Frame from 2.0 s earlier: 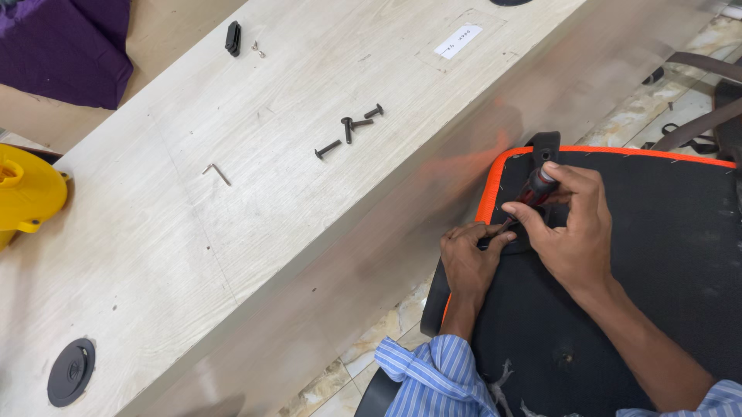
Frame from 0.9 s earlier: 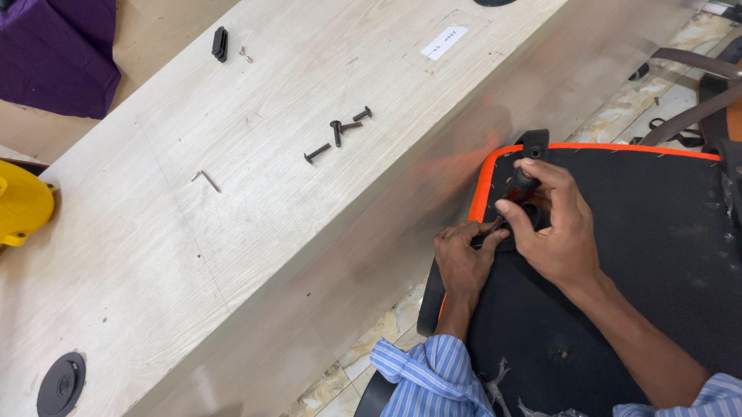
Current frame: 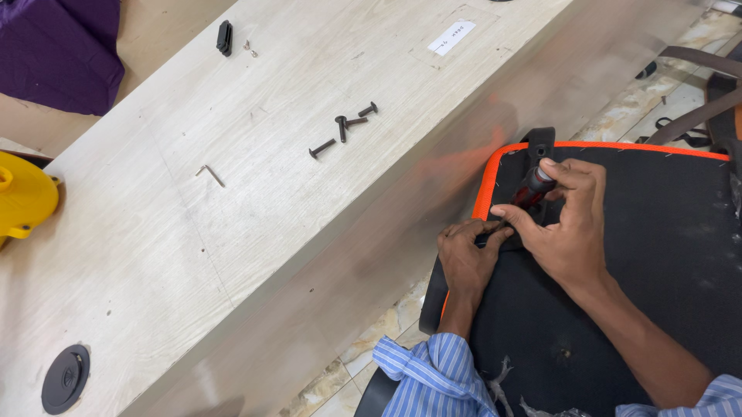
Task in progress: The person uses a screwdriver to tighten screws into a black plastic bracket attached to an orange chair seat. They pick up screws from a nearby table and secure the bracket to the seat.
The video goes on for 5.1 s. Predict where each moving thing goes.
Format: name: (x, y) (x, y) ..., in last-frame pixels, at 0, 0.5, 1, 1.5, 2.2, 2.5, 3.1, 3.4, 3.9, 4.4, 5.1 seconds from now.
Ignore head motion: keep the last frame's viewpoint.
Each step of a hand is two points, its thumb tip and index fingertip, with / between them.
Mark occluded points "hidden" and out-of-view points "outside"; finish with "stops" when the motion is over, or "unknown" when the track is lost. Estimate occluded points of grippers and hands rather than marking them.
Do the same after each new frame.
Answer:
black and red screwdriver: (529, 195) (524, 190) (521, 196) (518, 199) (520, 191) (535, 189) (532, 194) (518, 193) (512, 199) (518, 194) (533, 198)
right hand: (502, 209)/(550, 162) (505, 210)/(544, 169) (498, 212)/(541, 171) (499, 208)/(533, 170) (503, 202)/(534, 161) (516, 192)/(556, 158) (501, 208)/(554, 167) (510, 209)/(532, 171) (505, 214)/(524, 176) (509, 205)/(524, 162) (506, 208)/(554, 174)

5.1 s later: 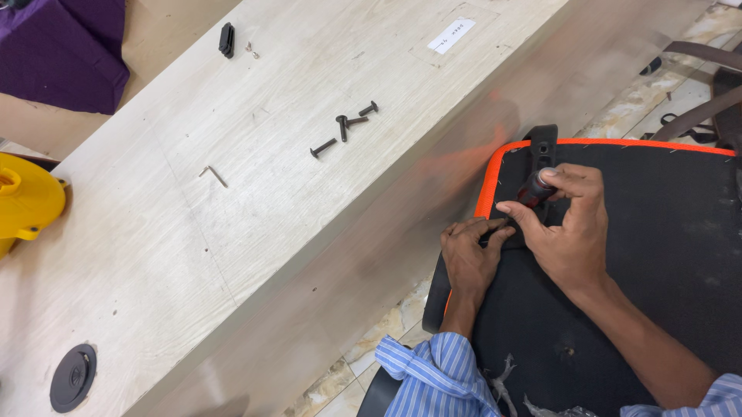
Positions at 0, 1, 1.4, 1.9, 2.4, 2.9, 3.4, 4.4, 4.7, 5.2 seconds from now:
black and red screwdriver: (531, 195) (521, 195) (510, 197) (509, 195) (517, 193) (521, 195) (518, 197) (521, 197) (521, 198) (512, 198)
right hand: (504, 204)/(551, 170) (496, 212)/(535, 168) (493, 210)/(518, 172) (493, 213)/(514, 166) (506, 203)/(525, 162) (502, 212)/(531, 170) (503, 212)/(539, 175) (505, 199)/(523, 166) (501, 204)/(528, 168) (503, 204)/(518, 173)

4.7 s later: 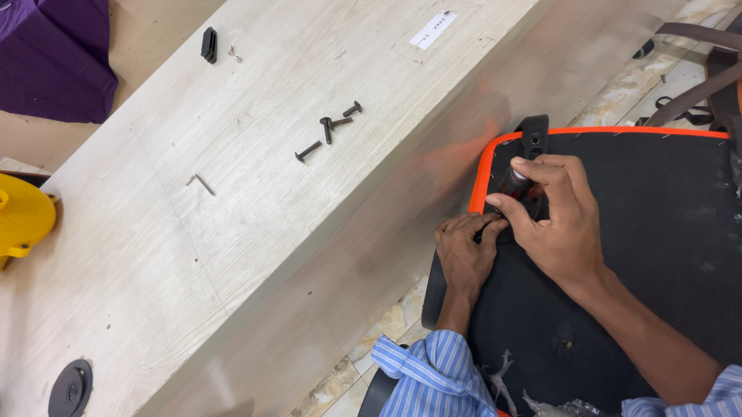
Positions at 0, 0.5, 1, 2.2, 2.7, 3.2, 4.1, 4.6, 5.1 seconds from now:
black and red screwdriver: (511, 190) (503, 190) (495, 194) (504, 191) (494, 200) (501, 188) (515, 185) (515, 183) (510, 187)
right hand: (492, 197)/(518, 159) (494, 196)/(507, 164) (492, 208)/(502, 178) (488, 213)/(513, 166) (470, 229)/(501, 178) (495, 196)/(504, 159) (501, 188)/(519, 160) (503, 191)/(527, 165) (501, 196)/(523, 170)

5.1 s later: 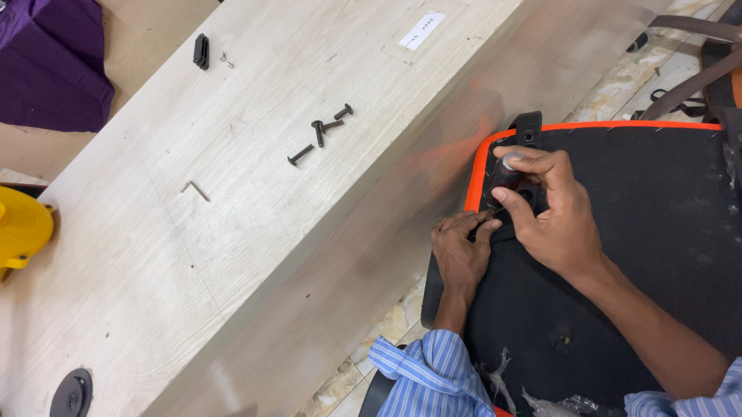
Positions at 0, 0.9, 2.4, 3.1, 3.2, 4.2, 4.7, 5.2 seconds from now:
black and red screwdriver: (503, 183) (492, 197) (498, 179) (477, 191) (478, 184) (506, 167) (501, 182) (499, 181)
right hand: (495, 192)/(516, 166) (475, 203)/(507, 175) (489, 188)/(511, 152) (463, 204)/(483, 171) (451, 197)/(480, 159) (485, 180)/(519, 136) (484, 190)/(509, 157) (482, 189)/(500, 156)

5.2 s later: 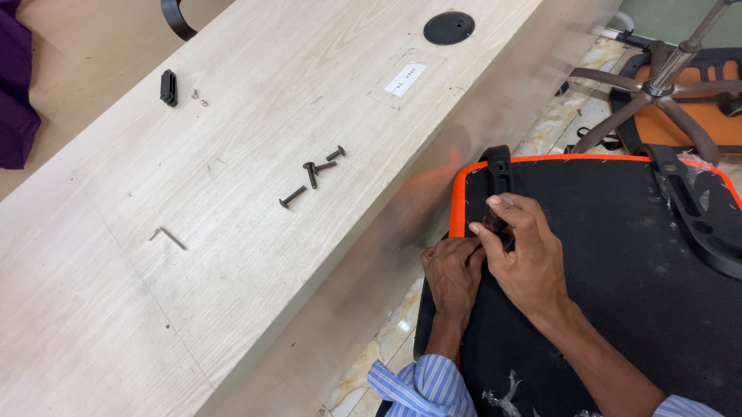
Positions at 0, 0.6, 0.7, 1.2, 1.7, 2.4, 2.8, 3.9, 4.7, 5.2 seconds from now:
black and red screwdriver: (493, 221) (496, 228) (493, 221) (494, 201) (478, 200) (477, 211) (494, 204) (493, 212) (478, 217) (473, 210)
right hand: (475, 229)/(495, 198) (477, 235)/(496, 203) (476, 231)/(493, 197) (468, 217)/(498, 168) (466, 209)/(478, 167) (463, 219)/(475, 187) (475, 210)/(495, 182) (468, 225)/(498, 195) (451, 229)/(482, 195) (467, 218)/(468, 186)

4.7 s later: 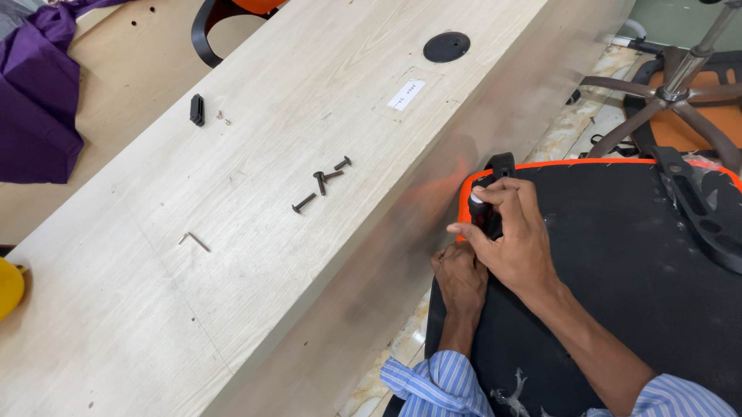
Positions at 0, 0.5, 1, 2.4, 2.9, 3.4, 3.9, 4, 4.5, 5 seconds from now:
black and red screwdriver: (479, 213) (475, 207) (487, 200) (487, 197) (486, 194) (490, 191) (492, 204) (485, 213) (490, 200) (478, 200)
left hand: (483, 253)/(482, 251) (490, 243)/(485, 239) (493, 243)/(486, 232) (491, 237)/(488, 228) (483, 237)/(484, 227) (493, 238)/(488, 236) (493, 239)/(491, 239) (494, 241)/(487, 243) (491, 235)/(488, 228) (484, 237)/(483, 228)
right hand: (454, 225)/(482, 192) (470, 215)/(470, 184) (473, 205)/(488, 176) (480, 206)/(490, 175) (472, 208)/(492, 172) (486, 199)/(488, 166) (482, 214)/(482, 186) (482, 224)/(471, 200) (476, 207)/(500, 172) (468, 216)/(482, 178)

